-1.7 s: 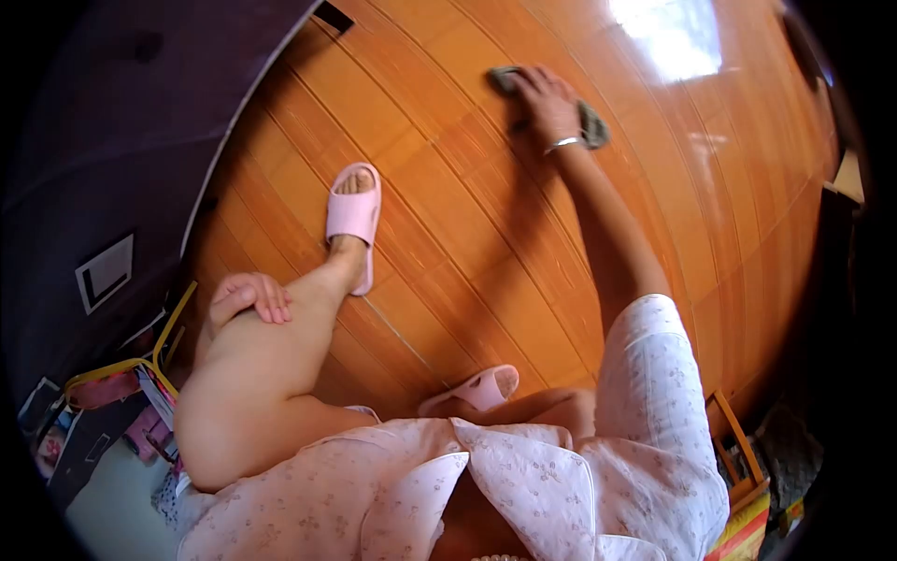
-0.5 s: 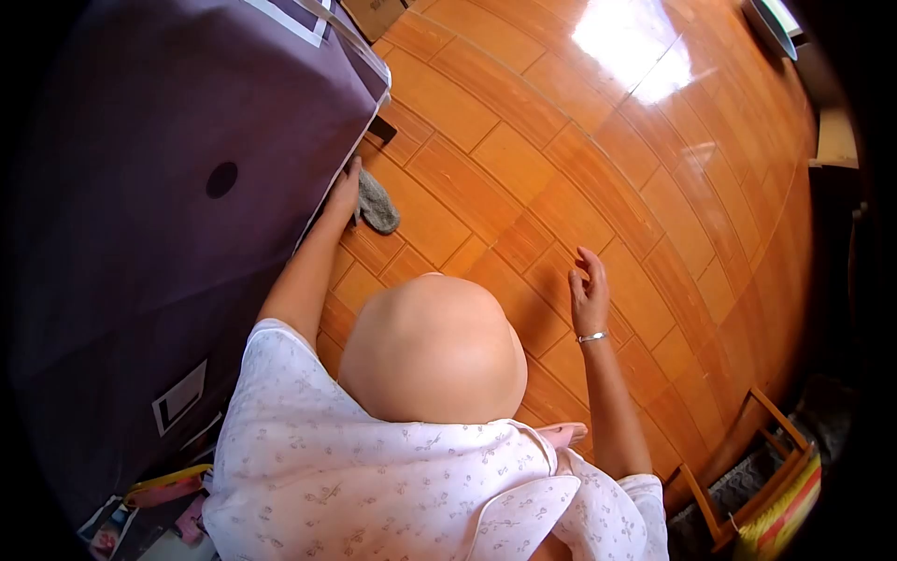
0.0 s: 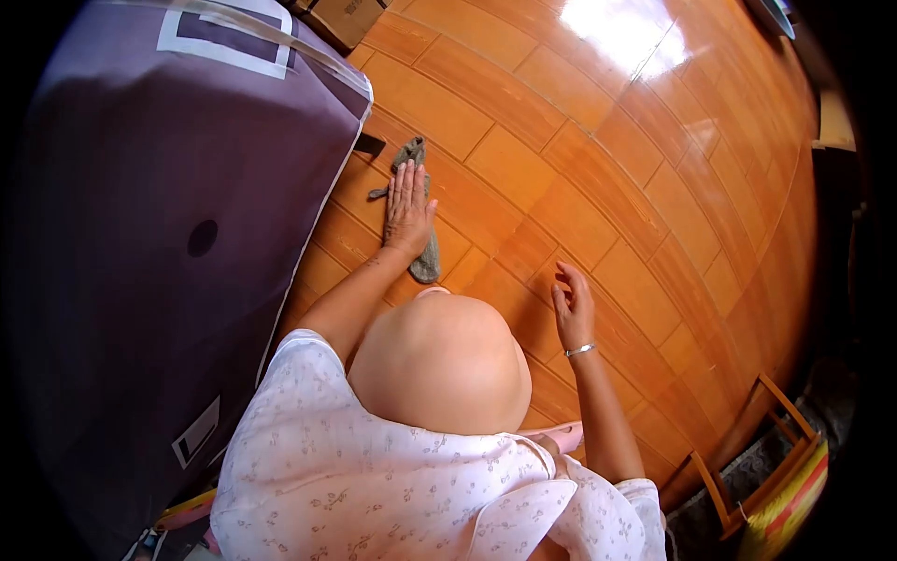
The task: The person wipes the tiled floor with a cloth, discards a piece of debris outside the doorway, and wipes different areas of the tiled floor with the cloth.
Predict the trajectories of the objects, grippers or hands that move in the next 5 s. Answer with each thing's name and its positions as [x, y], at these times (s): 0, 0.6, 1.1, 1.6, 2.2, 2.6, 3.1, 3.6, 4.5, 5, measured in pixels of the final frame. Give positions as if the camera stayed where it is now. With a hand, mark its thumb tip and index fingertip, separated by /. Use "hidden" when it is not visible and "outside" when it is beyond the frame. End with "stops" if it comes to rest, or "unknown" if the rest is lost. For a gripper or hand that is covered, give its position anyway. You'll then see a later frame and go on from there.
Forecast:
gray-green cleaning cloth: [416, 208] [516, 116] [462, 50] [549, 109] [442, 163] [633, 115] [547, 162] [462, 190] [543, 254] [699, 211]
left hand: [434, 200]/[420, 166] [495, 84]/[497, 74] [484, 46]/[460, 25] [541, 92]/[545, 77] [415, 156]/[418, 147] [492, 153]/[497, 124] [458, 150]/[456, 123] [438, 138]/[434, 119] [504, 174]/[519, 146] [517, 214]/[545, 153]
right hand: [556, 287]/[560, 266] [567, 272]/[571, 252] [566, 286]/[567, 272] [584, 182]/[599, 160] [462, 194]/[445, 173] [634, 134]/[629, 112] [557, 187]/[546, 164] [461, 216]/[448, 199] [552, 279]/[539, 257] [708, 243]/[702, 220]

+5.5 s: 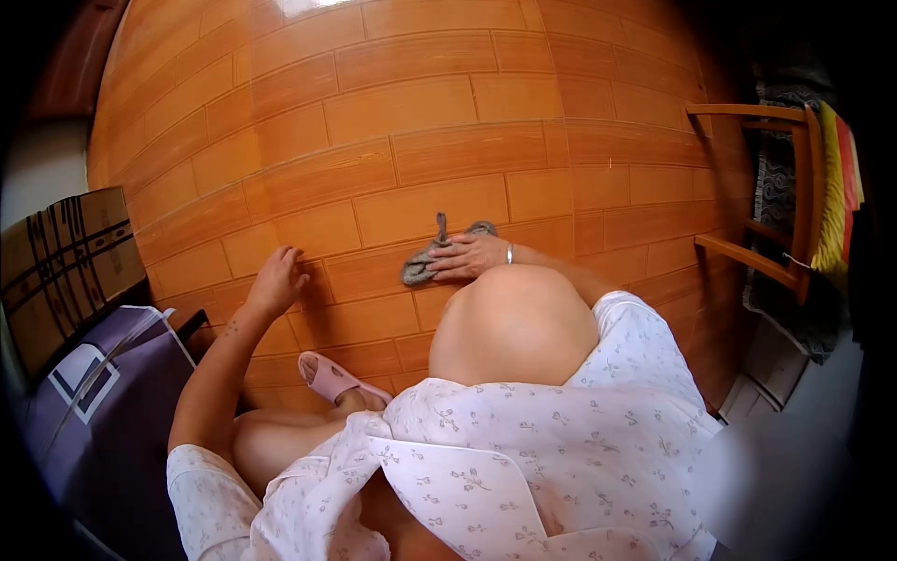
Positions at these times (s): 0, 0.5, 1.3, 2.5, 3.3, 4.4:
gray-green cleaning cloth: [439, 254] [453, 52] [562, 108] [551, 52] [585, 91] [572, 52]
left hand: [302, 277]/[297, 251] [391, 221]/[382, 201] [418, 216]/[393, 182] [430, 218]/[402, 184] stops
right hand: [464, 279]/[440, 280] [471, 78]/[451, 68] [568, 119]/[569, 100] [551, 64]/[554, 45] [601, 96]/[600, 79] [592, 51]/[590, 39]

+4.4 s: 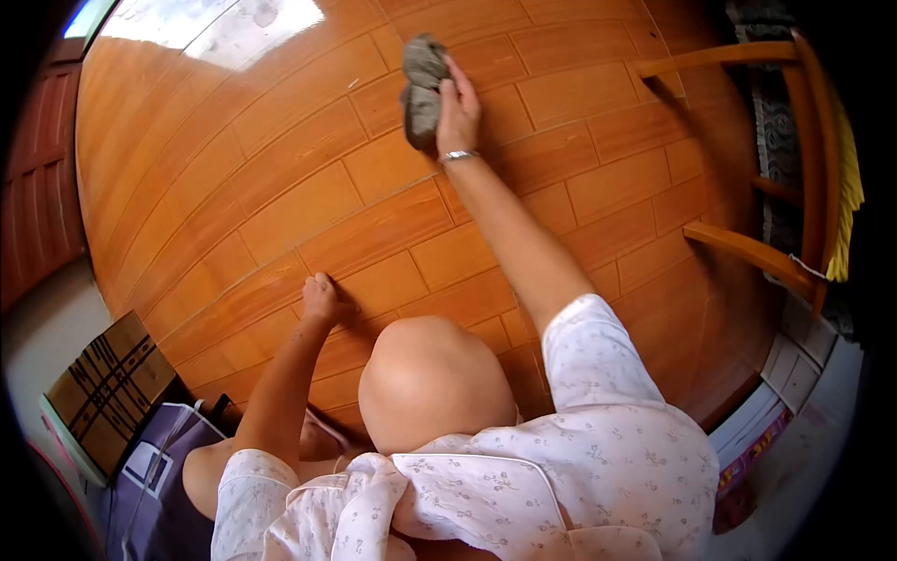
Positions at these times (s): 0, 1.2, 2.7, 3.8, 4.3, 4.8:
gray-green cleaning cloth: [425, 93] [361, 237] [270, 152] [177, 143] [137, 285] [171, 208]
left hand: [354, 309]/[323, 283] [321, 277]/[342, 266] [255, 186]/[269, 164] [185, 137]/[185, 128] [120, 294]/[121, 291] [194, 206]/[176, 197]
right hand: [447, 79]/[446, 59] [370, 265]/[378, 239] [296, 224]/[290, 209] [289, 217]/[281, 210] [287, 218]/[279, 214] [281, 216]/[275, 211]

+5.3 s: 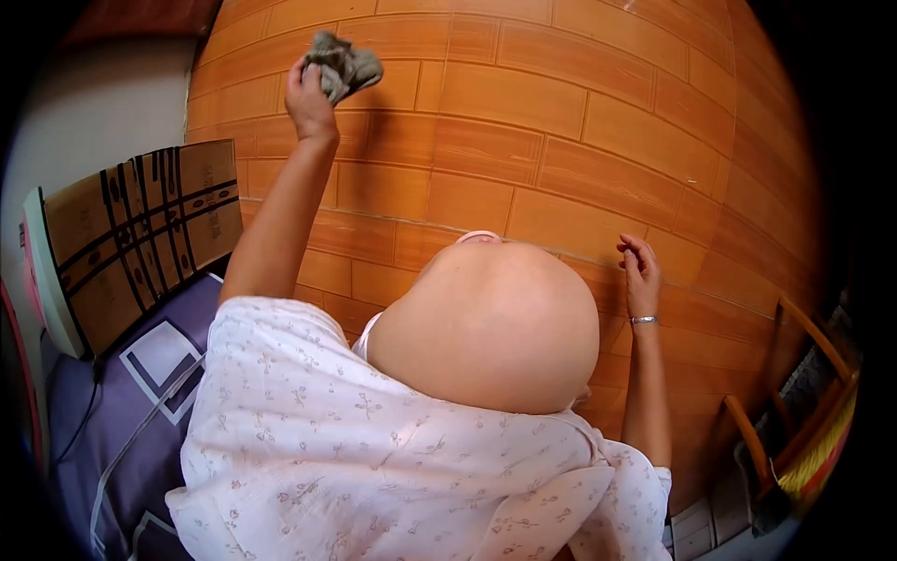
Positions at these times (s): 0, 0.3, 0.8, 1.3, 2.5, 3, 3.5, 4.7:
gray-green cleaning cloth: [341, 69] [337, 220] outside [260, 203] [767, 278] [696, 415] [730, 381] [736, 196]
left hand: [311, 64]/[314, 53] [368, 213]/[343, 208] outside [245, 206]/[245, 221] [765, 280]/[782, 246] [621, 245]/[620, 228] [629, 252]/[631, 229] [653, 270]/[656, 250]
right hand: [629, 250]/[623, 238] [608, 238]/[600, 227] [624, 224]/[616, 212] [623, 216]/[613, 207] [786, 276]/[788, 252] [700, 417]/[705, 423] [731, 372]/[741, 375] [734, 202]/[744, 189]

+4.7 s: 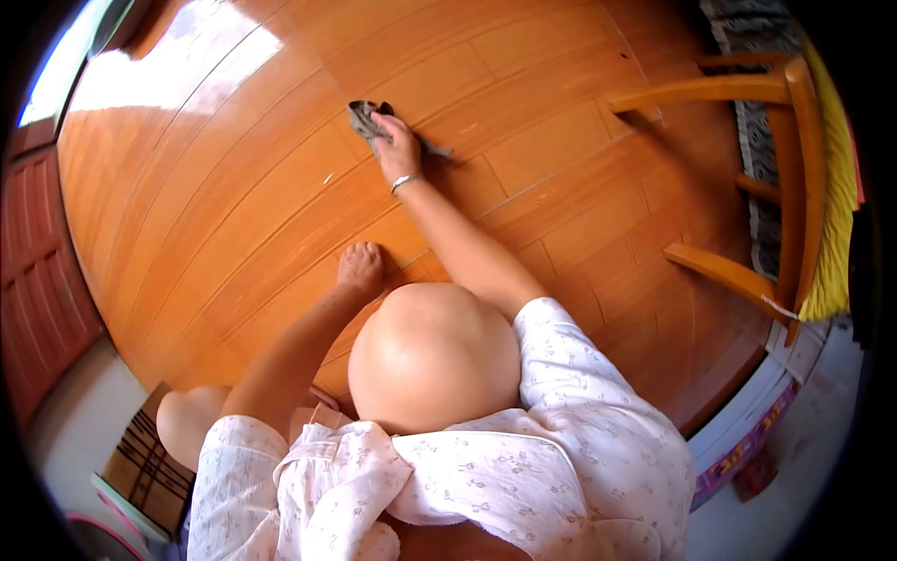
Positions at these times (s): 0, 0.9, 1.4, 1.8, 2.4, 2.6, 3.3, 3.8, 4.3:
gray-green cleaning cloth: [377, 128] [279, 122] [305, 178] [374, 45] [546, 206] [511, 159] [429, 70] [261, 68] [319, 102]
left hand: [380, 270]/[370, 252] [236, 388]/[246, 394] [193, 370]/[217, 392] [217, 297]/[226, 318] [339, 207]/[341, 204] [333, 215]/[335, 212] [320, 194]/[340, 175] [315, 209]/[337, 183] [298, 222]/[315, 203]
right hand: [382, 135]/[377, 111] [280, 132]/[257, 136] [310, 194]/[290, 205] [384, 23]/[369, 5] [541, 202]/[560, 190] [494, 164]/[511, 142] [438, 58]/[453, 42] [275, 73]/[269, 55] [314, 120]/[317, 101]

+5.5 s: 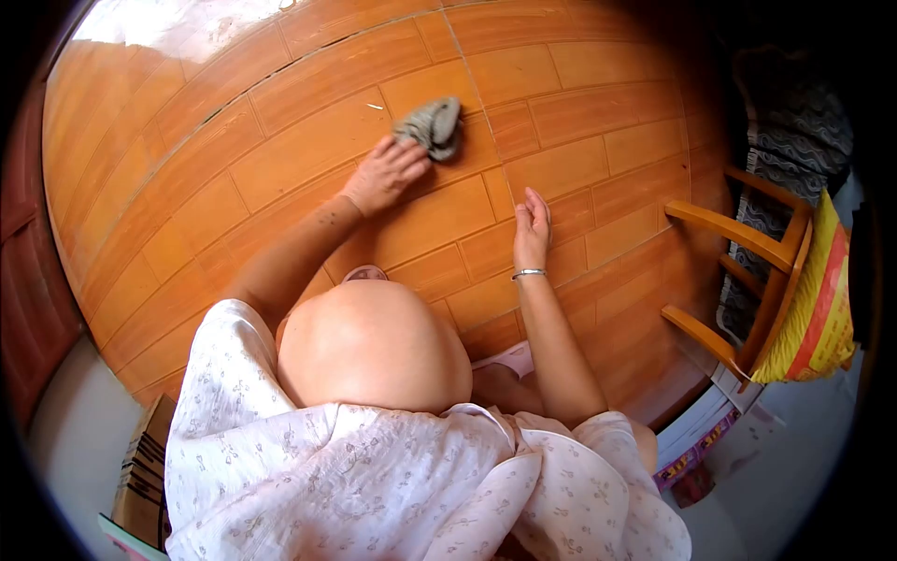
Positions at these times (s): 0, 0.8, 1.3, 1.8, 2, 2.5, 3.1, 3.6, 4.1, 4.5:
gray-green cleaning cloth: [432, 129] [342, 180] [219, 79] [279, 213] [218, 122] [329, 100] [533, 161] [539, 167] [391, 27] [359, 7]
left hand: [405, 176]/[424, 158] [348, 257]/[359, 225] [197, 85]/[196, 75] [317, 258]/[313, 227] [252, 140]/[247, 116] [302, 56]/[309, 58] [469, 112]/[472, 122] [550, 229]/[575, 215] [437, 53]/[438, 22] outside
right hand: [520, 205]/[526, 189] [494, 200]/[490, 184] [508, 197]/[502, 182] [489, 193]/[481, 181] [490, 195]/[482, 182] [481, 195]/[477, 178] [585, 185]/[581, 180] [591, 215]/[594, 206] [582, 203]/[585, 193] [551, 204]/[551, 193]

